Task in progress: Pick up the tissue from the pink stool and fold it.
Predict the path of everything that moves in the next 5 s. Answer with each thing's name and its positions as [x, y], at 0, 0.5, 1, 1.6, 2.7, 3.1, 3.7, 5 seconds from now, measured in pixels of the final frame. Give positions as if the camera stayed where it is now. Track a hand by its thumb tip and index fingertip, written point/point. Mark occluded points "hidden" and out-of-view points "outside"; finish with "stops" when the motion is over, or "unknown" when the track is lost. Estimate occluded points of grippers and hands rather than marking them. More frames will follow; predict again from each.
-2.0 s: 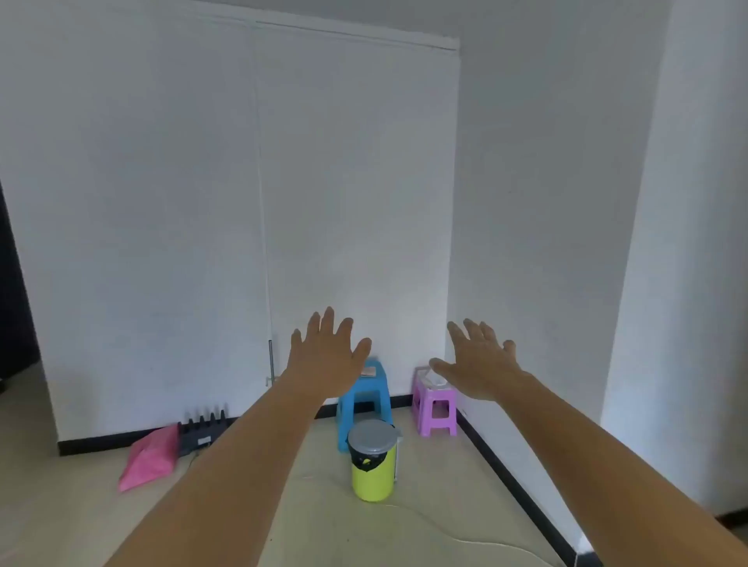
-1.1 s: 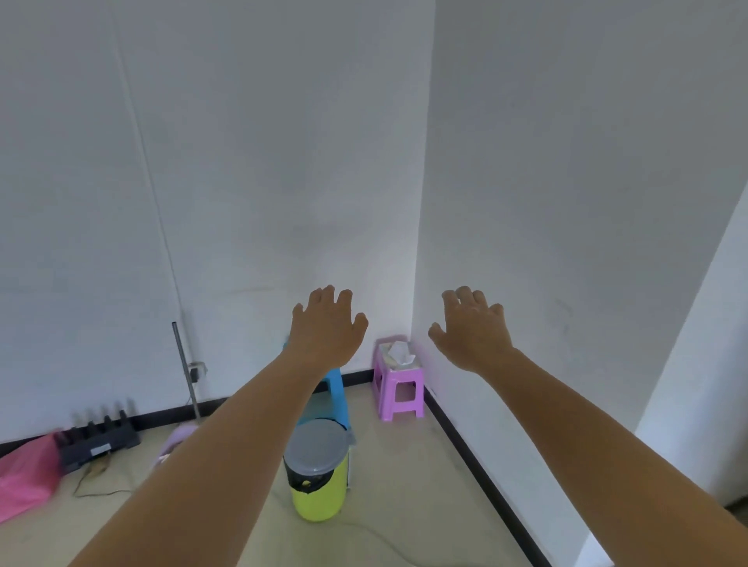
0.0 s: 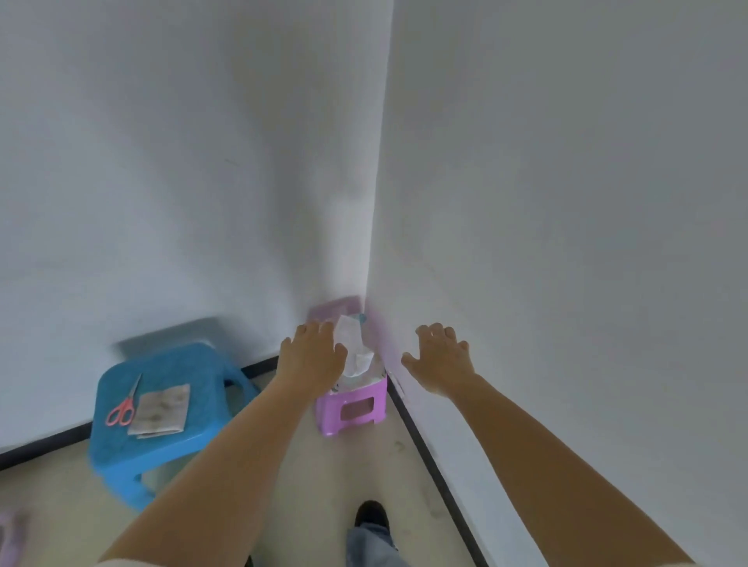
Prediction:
white tissue: [353, 346] [353, 346] [347, 345] [379, 346] hidden hidden hidden hidden
left hand: [337, 339]/[331, 324] [329, 347]/[324, 346] [334, 347]/[327, 337] [357, 339]/[361, 336] unknown
right hand: [405, 349]/[419, 330] [373, 344]/[380, 339] [364, 357]/[364, 353] [402, 359]/[408, 351] unknown

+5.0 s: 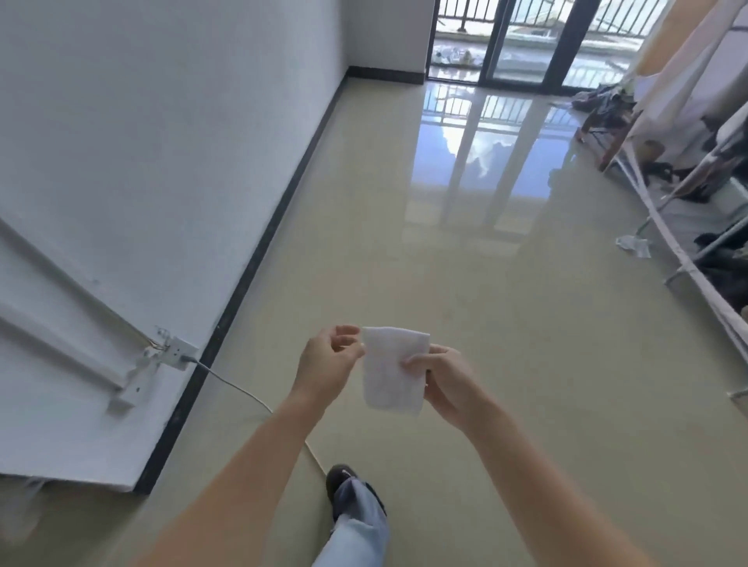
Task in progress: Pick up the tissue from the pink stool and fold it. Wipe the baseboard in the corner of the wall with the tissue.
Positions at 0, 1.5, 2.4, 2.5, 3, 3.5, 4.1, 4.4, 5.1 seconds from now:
white tissue: [393, 367] [184, 405] [179, 448] [175, 458] [151, 487] [160, 475] [158, 466] [143, 494] [157, 473]
left hand: [363, 345]/[362, 334] [177, 408]/[171, 419] [156, 471]/[162, 462] [127, 496]/[127, 492] [125, 483]/[131, 494] [123, 477]/[123, 495] [123, 477]/[124, 491] [123, 477]/[126, 484] [127, 473]/[134, 480]
right hand: [403, 372]/[391, 363] [192, 403]/[191, 407] [183, 447]/[183, 451] [179, 454]/[179, 460] [149, 492]/[145, 492] [165, 472]/[157, 479] [163, 466]/[156, 472] [146, 491]/[142, 494] [161, 473]/[154, 475]

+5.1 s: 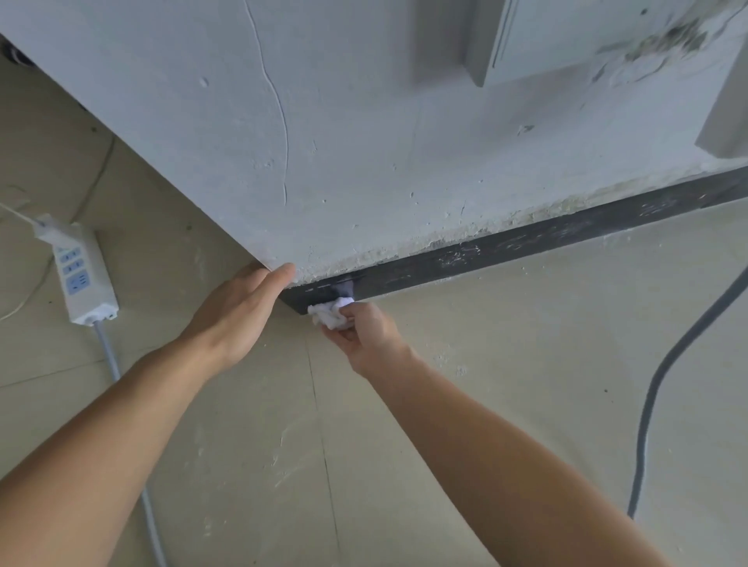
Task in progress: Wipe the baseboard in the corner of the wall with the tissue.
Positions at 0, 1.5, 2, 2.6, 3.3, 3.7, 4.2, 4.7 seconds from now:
white tissue: [331, 312] [497, 260] [431, 282] [456, 263] [727, 398] outside [525, 279] [605, 246]
left hand: [287, 259]/[290, 281] [290, 270]/[288, 284] [282, 284]/[285, 284] [302, 310]/[292, 281] [421, 274]/[472, 214] [473, 228]/[531, 159] [481, 228]/[537, 156] [453, 243]/[546, 159]
right hand: [334, 317]/[324, 311] [510, 258]/[500, 254] [439, 283]/[433, 273] [471, 258]/[463, 250] [741, 352]/outside outside [533, 273]/[522, 276] [608, 251]/[590, 243]

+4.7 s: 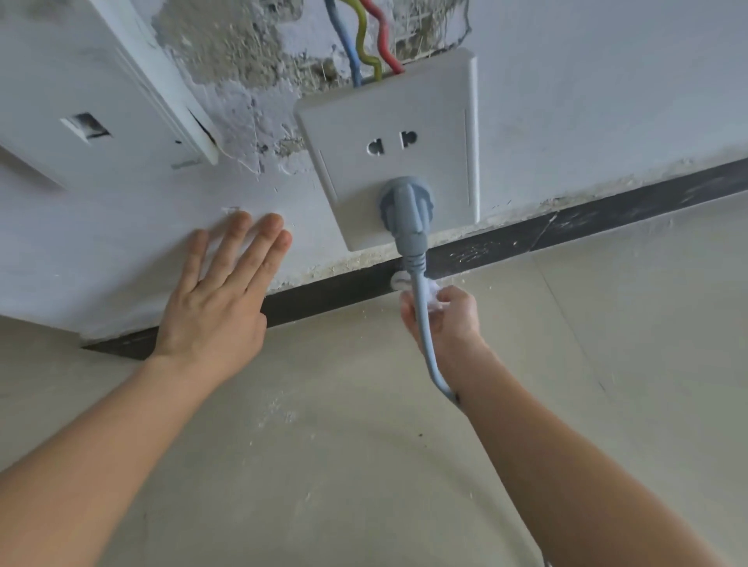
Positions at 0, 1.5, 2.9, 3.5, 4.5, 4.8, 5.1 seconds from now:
white tissue: [421, 291] [359, 293] [388, 291] [390, 301] [462, 259] [442, 268] [558, 300]
left hand: [241, 298]/[284, 227] [228, 289]/[281, 228] [256, 302]/[286, 228] [259, 300]/[286, 227] [257, 304]/[287, 227] [256, 321]/[281, 232] [275, 362]/[301, 260]
right hand: [423, 296]/[408, 288] [373, 307]/[379, 289] [402, 306]/[383, 297] [405, 308]/[403, 299] [473, 267]/[471, 253] [452, 278]/[445, 273] [572, 313]/[565, 300]

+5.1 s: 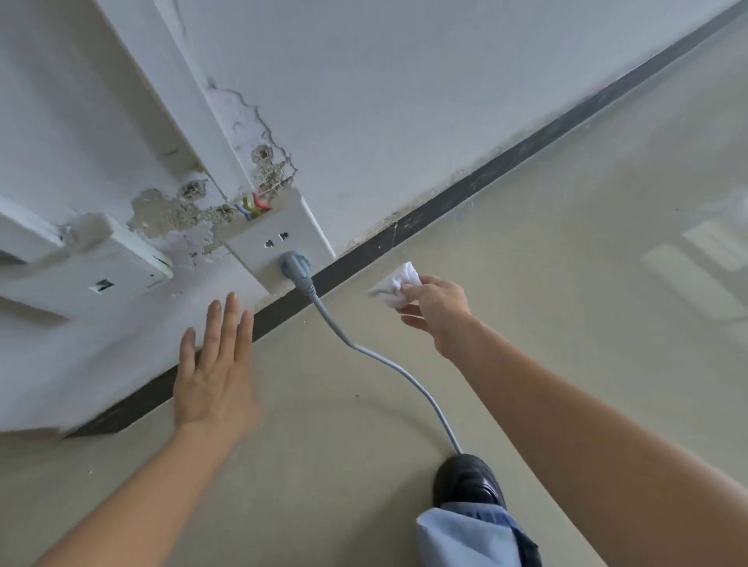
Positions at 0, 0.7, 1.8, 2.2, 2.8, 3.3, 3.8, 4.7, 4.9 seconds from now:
white tissue: [395, 285] [608, 212] [496, 273] [399, 267] [363, 266] [392, 260] [436, 221] [449, 204] [407, 243]
left hand: [241, 381]/[237, 310] [488, 232]/[455, 222] [438, 286]/[413, 246] [356, 295]/[356, 238] [347, 262]/[350, 214] [332, 274]/[344, 216] [336, 278]/[349, 214] stops
right hand: [402, 291]/[399, 284] [629, 214]/[611, 211] [505, 273]/[498, 271] [407, 265]/[404, 266] [366, 267]/[359, 266] [398, 264]/[391, 259] [441, 222]/[436, 219] [454, 210]/[448, 202] [416, 244]/[410, 240]

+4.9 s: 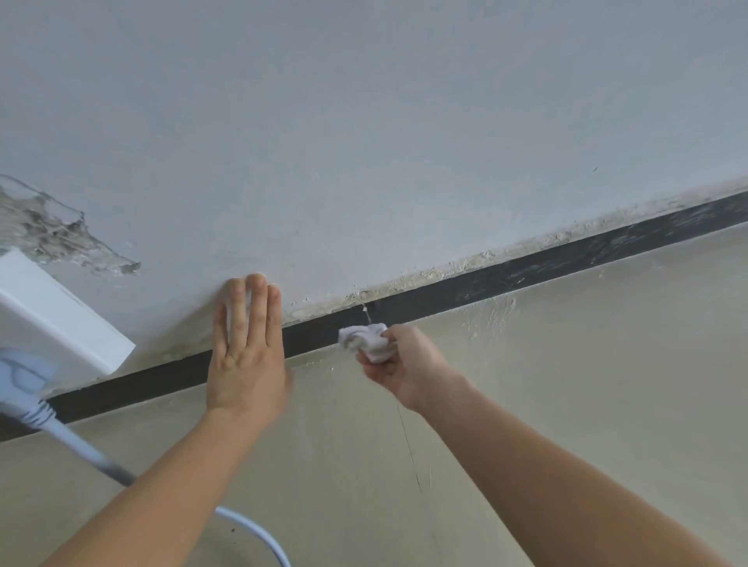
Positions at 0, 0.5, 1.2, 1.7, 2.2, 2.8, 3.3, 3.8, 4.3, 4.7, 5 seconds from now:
white tissue: [366, 340] [471, 299] [388, 327] [431, 327] [542, 287] [551, 271] [497, 281] [492, 313] [612, 259] [493, 305] [549, 280]
left hand: [265, 361]/[266, 282] [268, 369]/[263, 286] [281, 369]/[267, 288] [403, 273]/[428, 209] [396, 268]/[422, 207] [388, 270]/[426, 212] [388, 267]/[427, 214] [473, 223]/[527, 166] [490, 204]/[558, 146] stops
right hand: [382, 345]/[369, 339] [481, 307]/[475, 297] [399, 323]/[402, 316] [437, 334]/[433, 328] [549, 296]/[543, 288] [554, 288]/[553, 278] [512, 285]/[511, 274] [503, 313]/[493, 309] [616, 263]/[628, 255] [504, 316]/[492, 308] [570, 278]/[563, 276]

